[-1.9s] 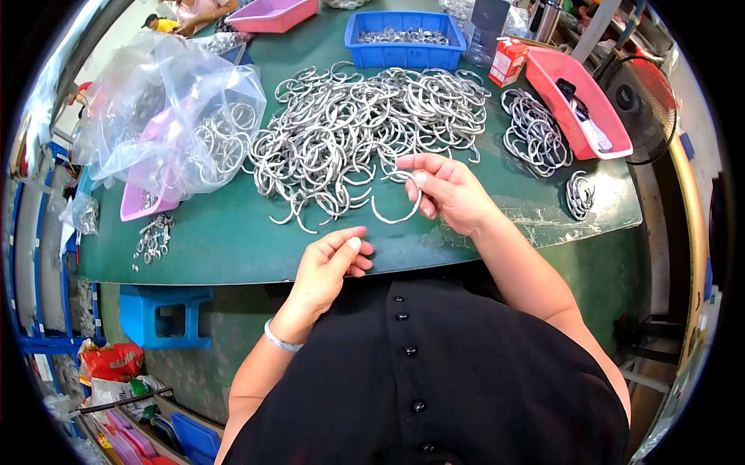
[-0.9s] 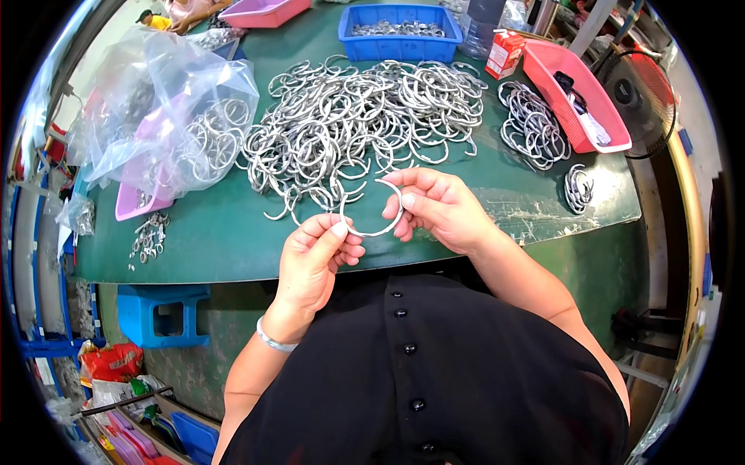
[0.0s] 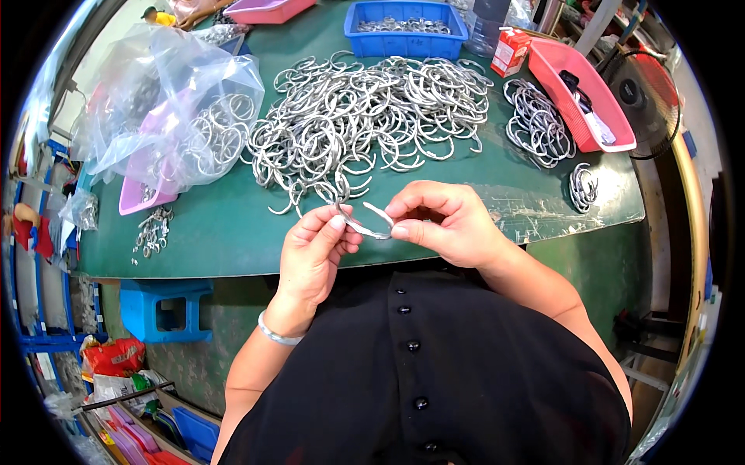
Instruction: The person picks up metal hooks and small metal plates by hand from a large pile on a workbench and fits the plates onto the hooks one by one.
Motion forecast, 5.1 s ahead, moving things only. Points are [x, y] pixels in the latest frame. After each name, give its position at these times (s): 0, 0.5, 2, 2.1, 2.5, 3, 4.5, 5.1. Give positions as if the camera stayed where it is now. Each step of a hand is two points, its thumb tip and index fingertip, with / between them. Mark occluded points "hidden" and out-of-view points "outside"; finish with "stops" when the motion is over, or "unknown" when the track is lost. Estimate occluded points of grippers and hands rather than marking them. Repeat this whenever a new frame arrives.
silver C-shaped metal hook: [365, 224] [372, 220] [337, 237] [339, 235] [338, 236] [340, 230] [348, 235] [339, 236]
left hand: [336, 217]/[345, 210] [338, 237]/[339, 223] [314, 251]/[325, 250] [316, 248]/[327, 246] [316, 248]/[327, 246] [318, 235]/[329, 235] [326, 241]/[336, 239] [318, 245]/[329, 242]
right hand: [398, 234]/[392, 218] [407, 220]/[400, 209] [352, 219]/[358, 221] [355, 215]/[360, 219] [352, 219]/[358, 222] [352, 219]/[360, 221] [360, 224]/[367, 228] [365, 198]/[351, 180]

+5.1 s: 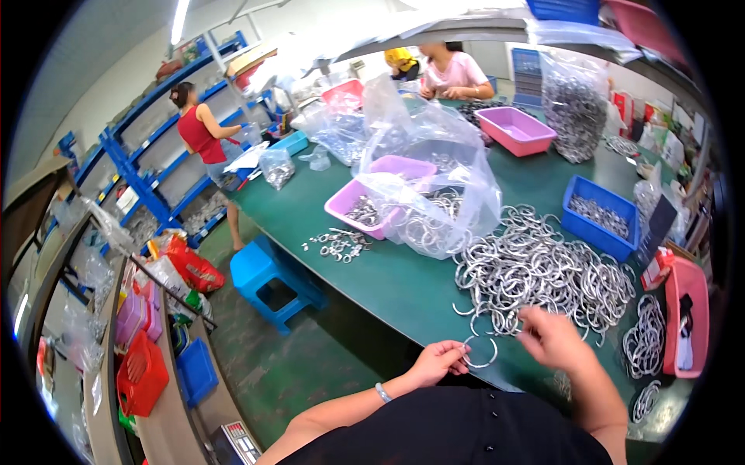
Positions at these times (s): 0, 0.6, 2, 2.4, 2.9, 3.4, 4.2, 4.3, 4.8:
silver C-shaped metal hook: [480, 351] [456, 338] [469, 332] [468, 330] [493, 320] [516, 330] [513, 330] [515, 326] [523, 333]
left hand: [463, 348]/[469, 350] [438, 336]/[445, 336] [450, 326]/[458, 326] [449, 324]/[457, 324] [473, 313]/[482, 312] [493, 329]/[503, 316] [493, 327]/[504, 321] [493, 328]/[502, 317] [510, 342]/[514, 337]
right hand: [523, 338]/[523, 322] [576, 391]/[579, 403] [583, 395]/[590, 404] [586, 397]/[593, 404] [553, 320]/[550, 313] [542, 337]/[540, 330] [537, 337]/[539, 330] [543, 333]/[542, 327] [533, 333]/[526, 330]

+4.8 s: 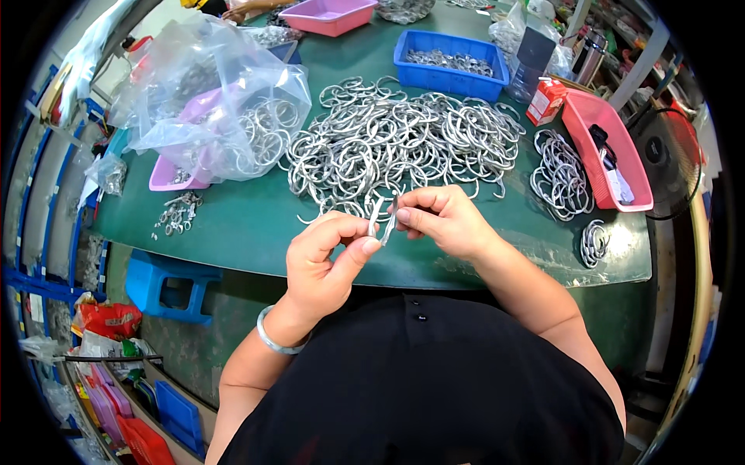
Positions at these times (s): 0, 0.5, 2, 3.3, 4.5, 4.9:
left hand: [366, 240]/[367, 231] [168, 169]/[160, 156] [324, 262]/[324, 248] [336, 269]/[333, 253] [333, 209]/[345, 205] [329, 209]/[342, 209]
right hand: [399, 213]/[390, 212] [419, 226]/[412, 222] [404, 142]/[410, 147] [398, 123]/[396, 124] [404, 184]/[393, 196] [400, 190]/[389, 202]

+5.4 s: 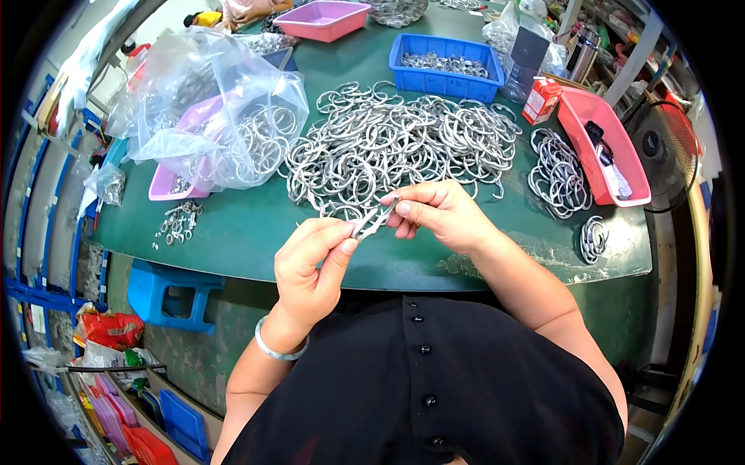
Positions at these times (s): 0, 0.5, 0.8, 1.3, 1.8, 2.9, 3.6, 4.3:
silver C-shaped metal hook: [372, 221] [372, 225] [365, 229] [359, 238] [368, 232] [369, 230] hidden hidden
left hand: [345, 238]/[351, 227] [339, 245]/[344, 229] [330, 241]/[336, 222] [351, 241]/[368, 231] [361, 242]/[377, 242] [354, 230]/[360, 232] [148, 94]/[144, 86] [315, 247]/[314, 234]
right hand: [400, 206]/[384, 203] [407, 212]/[392, 199] [406, 226]/[393, 212] [379, 253]/[372, 229] [384, 235]/[381, 219] [385, 221]/[376, 230] [390, 236]/[384, 223] [379, 230]/[383, 220]

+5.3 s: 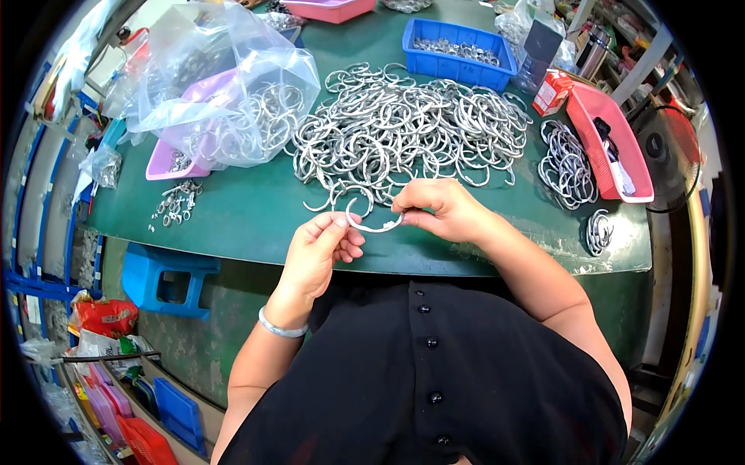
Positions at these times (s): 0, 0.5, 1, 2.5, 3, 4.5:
silver C-shaped metal hook: [372, 217] [378, 222] [378, 223] [384, 219] [379, 223] [408, 239]
left hand: [341, 218]/[357, 222] [343, 216]/[360, 228] [343, 218]/[357, 231] [352, 219]/[365, 227] [359, 222]/[376, 228] [381, 245]/[390, 226]
right hand: [407, 221]/[399, 208] [411, 228]/[405, 214] [412, 229]/[406, 214] [417, 218]/[402, 187] [403, 237]/[383, 184] [425, 225]/[420, 222]

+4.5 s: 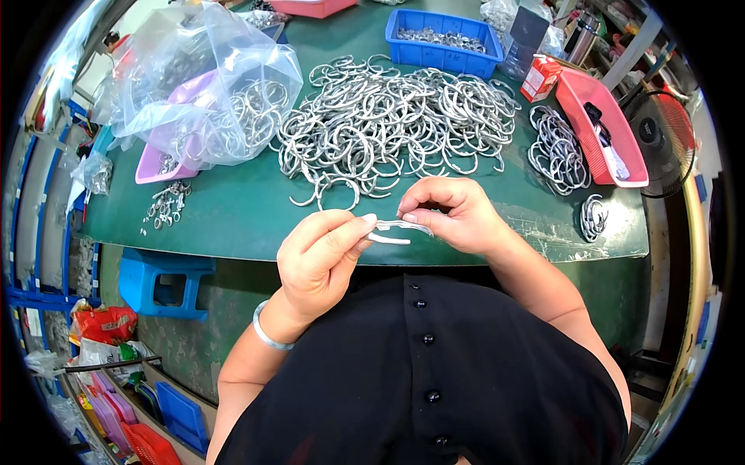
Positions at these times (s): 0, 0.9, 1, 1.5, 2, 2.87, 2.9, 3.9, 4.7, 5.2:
silver C-shaped metal hook: [393, 230] [264, 178] [176, 147] hidden hidden hidden hidden hidden hidden hidden
silver C-shaped metal hook: hidden hidden hidden hidden hidden [380, 218] [382, 217] [395, 193] [389, 195] [387, 198]
left hand: [365, 237]/[372, 217] [222, 180]/[225, 170] [153, 148]/[160, 138] [154, 101]/[143, 89] [284, 209]/[283, 200] [361, 213]/[373, 220] [364, 214]/[375, 219] [351, 201]/[365, 191] [349, 195]/[358, 193] [346, 198]/[358, 196]
right hand: [411, 215]/[405, 212] [405, 206]/[401, 197] [395, 185]/[392, 175] [367, 145]/[380, 145] [384, 135]/[389, 136] [403, 211]/[396, 200] [406, 211]/[399, 200] [432, 189]/[432, 173] [429, 191]/[422, 184] [426, 189]/[421, 187]

